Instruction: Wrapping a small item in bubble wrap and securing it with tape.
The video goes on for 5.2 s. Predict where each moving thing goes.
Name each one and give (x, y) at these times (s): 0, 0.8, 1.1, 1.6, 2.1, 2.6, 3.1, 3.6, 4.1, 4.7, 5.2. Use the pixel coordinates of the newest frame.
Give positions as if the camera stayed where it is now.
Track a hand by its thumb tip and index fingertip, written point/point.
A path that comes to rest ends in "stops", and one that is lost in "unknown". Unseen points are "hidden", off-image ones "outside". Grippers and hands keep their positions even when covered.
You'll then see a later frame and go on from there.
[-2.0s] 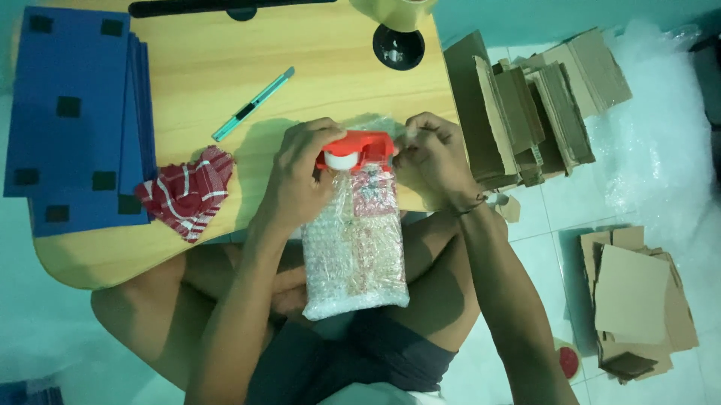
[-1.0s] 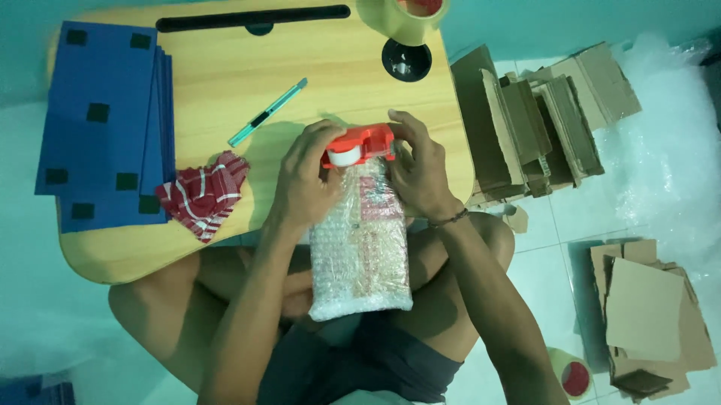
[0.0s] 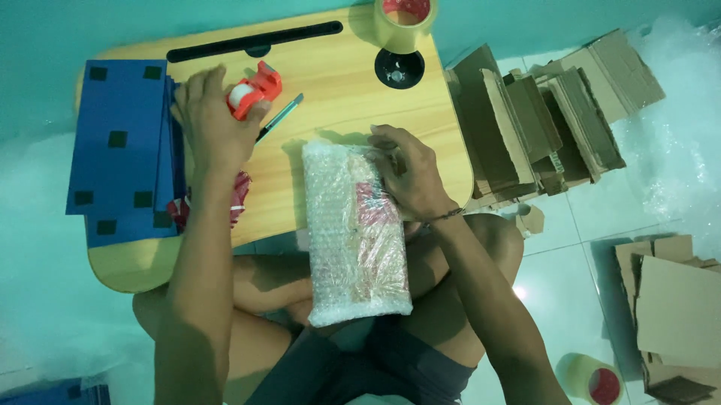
left hand: (263, 106)/(227, 72) (369, 131)/(366, 131) (336, 109)/(332, 108) (349, 166)/(294, 126) (341, 153)/(288, 112) (344, 157)/(309, 125) (303, 176)/(287, 158) (337, 181)/(334, 170) (342, 166)/(335, 157) (336, 159)/(331, 156) (335, 161)/(319, 156)
right hand: (376, 157)/(371, 127) (371, 156)/(368, 132) (372, 155)/(380, 114) (358, 161)/(364, 121) (354, 159)/(342, 146) (358, 168)/(349, 153) (359, 165)/(350, 161) (352, 165)/(346, 160) (347, 165)/(346, 163) (344, 197)/(362, 180) (342, 190)/(354, 178)

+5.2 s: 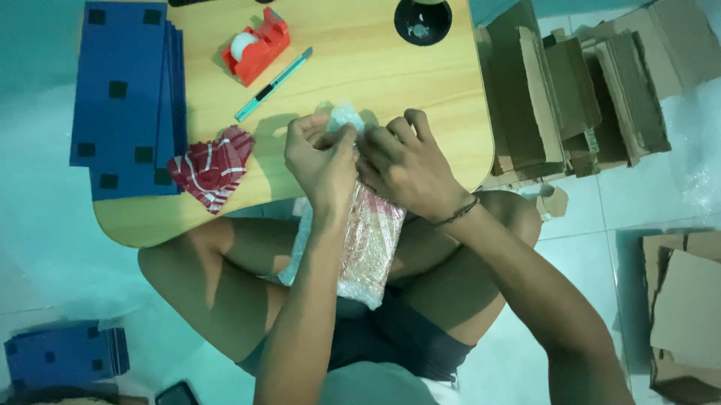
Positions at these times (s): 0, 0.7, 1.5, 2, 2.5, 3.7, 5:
left hand: (348, 128)/(331, 122) (340, 132)/(326, 133) (326, 151)/(348, 132) (341, 130)/(340, 143) (347, 166)/(345, 141) (335, 205)/(300, 175) (337, 188)/(317, 167)
right hand: (353, 161)/(367, 148) (354, 168)/(359, 138) (355, 166)/(370, 152) (354, 163)/(379, 154) (359, 166)/(380, 155) (363, 164)/(367, 144) (395, 169)/(427, 124)

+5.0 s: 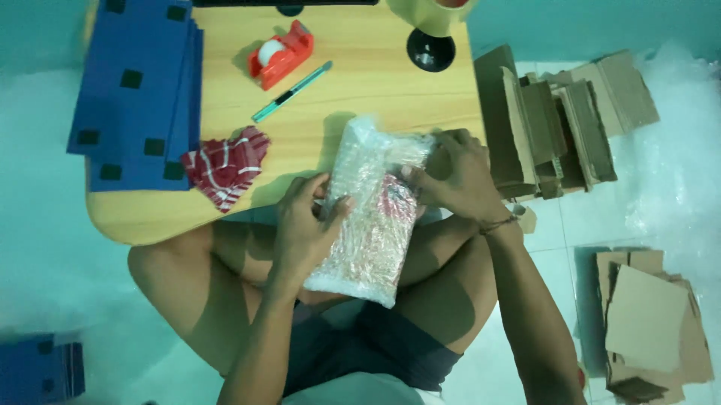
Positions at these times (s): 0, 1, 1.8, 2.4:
red tape dispenser: (281, 55) (281, 55) (409, 95) (454, 152)
bubble-wrapped package: (368, 214) (402, 188) (391, 195) (395, 207)
left hand: (352, 193)/(328, 174) (360, 183)/(344, 156) (407, 115)/(393, 78) (438, 166)/(446, 131)
right hand: (405, 179)/(430, 142) (450, 118)/(465, 123) (421, 134)/(432, 125) (513, 138)/(505, 112)

